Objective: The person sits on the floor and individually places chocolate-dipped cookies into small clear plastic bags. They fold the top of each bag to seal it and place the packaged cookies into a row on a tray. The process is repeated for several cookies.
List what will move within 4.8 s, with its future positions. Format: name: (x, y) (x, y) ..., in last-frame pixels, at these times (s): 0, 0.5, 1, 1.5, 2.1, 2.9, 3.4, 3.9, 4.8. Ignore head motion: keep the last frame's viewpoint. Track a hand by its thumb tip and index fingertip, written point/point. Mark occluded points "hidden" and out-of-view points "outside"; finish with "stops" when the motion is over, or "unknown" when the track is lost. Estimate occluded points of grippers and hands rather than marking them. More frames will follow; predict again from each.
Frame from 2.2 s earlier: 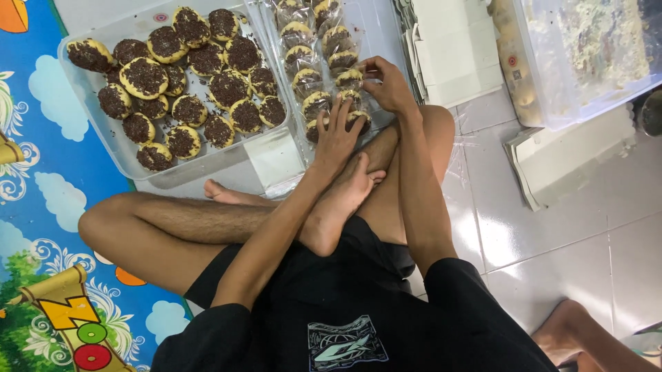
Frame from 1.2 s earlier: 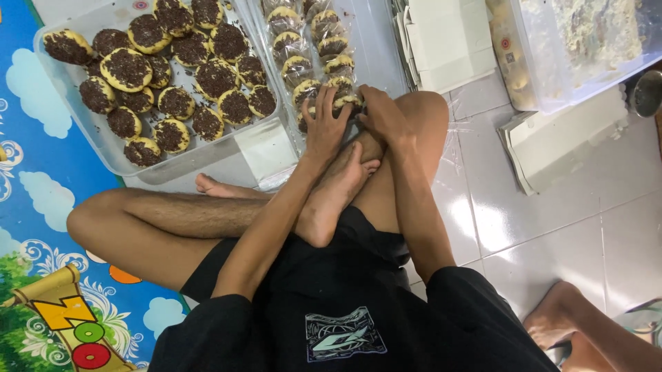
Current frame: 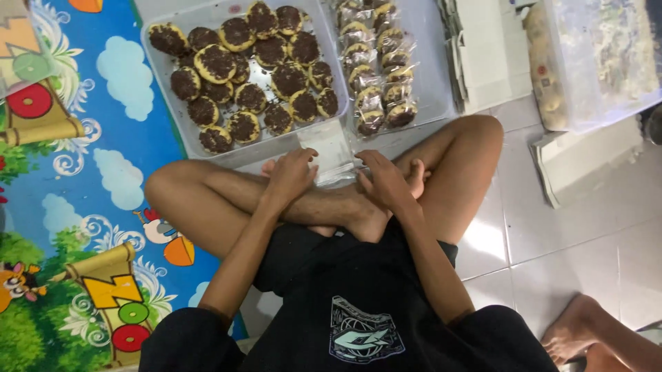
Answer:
clear plastic bag: (331, 165) (334, 169) (342, 174) (340, 178) (343, 177) (340, 165) (341, 165) (338, 168) (337, 183)
left hand: (316, 167)/(316, 155) (327, 182)/(325, 178) (337, 178)/(336, 177) (335, 178)/(339, 171) (345, 183)/(342, 174) (335, 166)/(335, 165) (335, 164)/(335, 162) (335, 164)/(335, 162) (336, 170)/(336, 166)
right hand: (360, 171)/(354, 154) (347, 180)/(346, 175) (354, 174)/(352, 172) (353, 176)/(351, 172) (359, 173)/(358, 172) (464, 155)/(460, 152) (497, 156)/(480, 166) (502, 155)/(486, 156) (343, 182)/(333, 176)

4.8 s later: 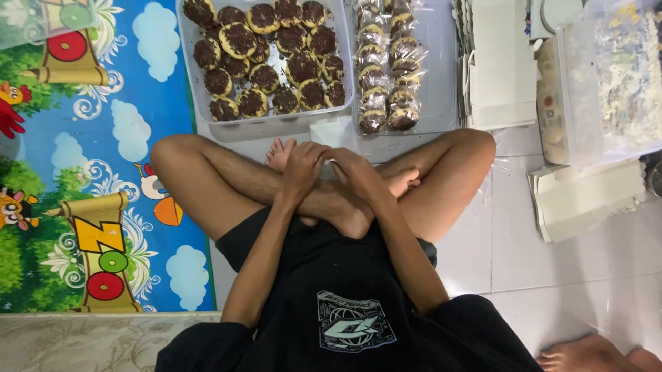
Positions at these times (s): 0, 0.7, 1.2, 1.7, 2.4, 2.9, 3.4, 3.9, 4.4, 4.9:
clear plastic bag: (327, 165) (323, 165) (324, 160) (326, 159) (325, 154) (327, 155) (334, 154) (407, 81) (316, 92) (319, 99)
left hand: (328, 154)/(329, 151) (329, 150)/(329, 147) (327, 146)/(330, 145) (334, 153)/(331, 144) (325, 150)/(328, 143) (324, 149)/(329, 144) (326, 145)/(327, 144) (342, 147)/(342, 129) (325, 113)/(327, 105) (340, 118)/(325, 101)
right hand: (332, 163)/(322, 155) (328, 164)/(321, 149) (324, 166)/(325, 157) (331, 159)/(331, 157) (333, 151)/(331, 137) (330, 150)/(328, 143) (342, 148)/(337, 143) (396, 104)/(399, 80) (365, 127)/(376, 116) (352, 128)/(359, 114)

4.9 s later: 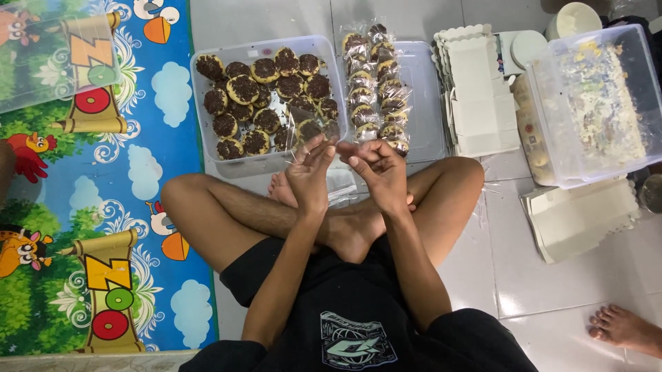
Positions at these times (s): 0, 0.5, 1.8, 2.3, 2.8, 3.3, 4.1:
clear plastic bag: (317, 134) (321, 158) (317, 163) (315, 158) (318, 166) stops
left hand: (336, 149)/(322, 136) (285, 149)/(291, 130) (288, 157)/(296, 126) (297, 150)/(303, 129) (301, 152)/(310, 138) (293, 152)/(300, 142) (325, 158)/(305, 153)
right hand: (346, 157)/(352, 145) (336, 179)/(323, 164) (315, 209)/(298, 165) (302, 221)/(299, 175) (305, 224)/(302, 179) (328, 199)/(315, 186) (333, 181)/(324, 173)

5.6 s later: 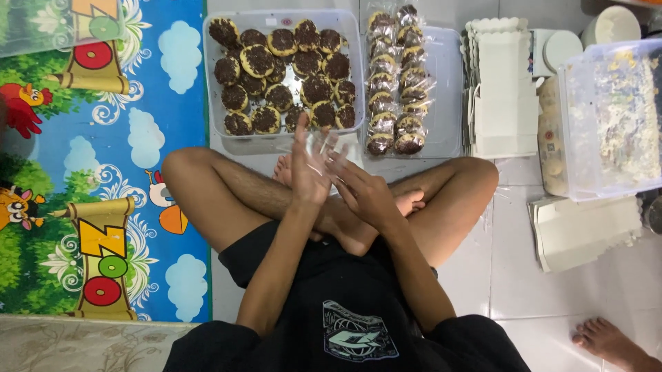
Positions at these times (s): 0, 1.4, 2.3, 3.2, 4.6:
clear plastic bag: (323, 153) (324, 169) (324, 169) (321, 167) (315, 164)
chocolate-topped cookie: (223, 32) (223, 32) (223, 32) (219, 35) (248, 17)
left hand: (300, 136)/(303, 116) (305, 150)/(320, 137) (305, 146)/(323, 138) (302, 146)/(323, 138) (297, 148)/(320, 134)
right hand: (332, 180)/(326, 168) (248, 40)/(242, 31) (231, 29)/(232, 27) (236, 45)/(220, 28) (257, 41)/outside

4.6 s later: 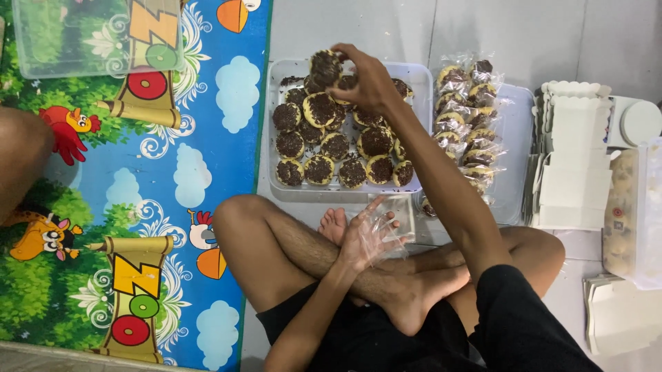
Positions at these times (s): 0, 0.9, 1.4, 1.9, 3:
clear plastic bag: (379, 231) (377, 184) (365, 164) (351, 211) (362, 222)
chocolate-topped cookie: (325, 68) (457, 233) (429, 211) (396, 176) (398, 181)
left hand: (364, 216)/(383, 195) (347, 164)/(376, 144) (339, 150)/(362, 138) (325, 191)/(349, 177) (342, 203)/(363, 186)
right hand: (331, 93)/(331, 50) (443, 257)/(474, 217) (419, 231)/(440, 201) (385, 189)/(411, 160) (386, 189)/(415, 167)

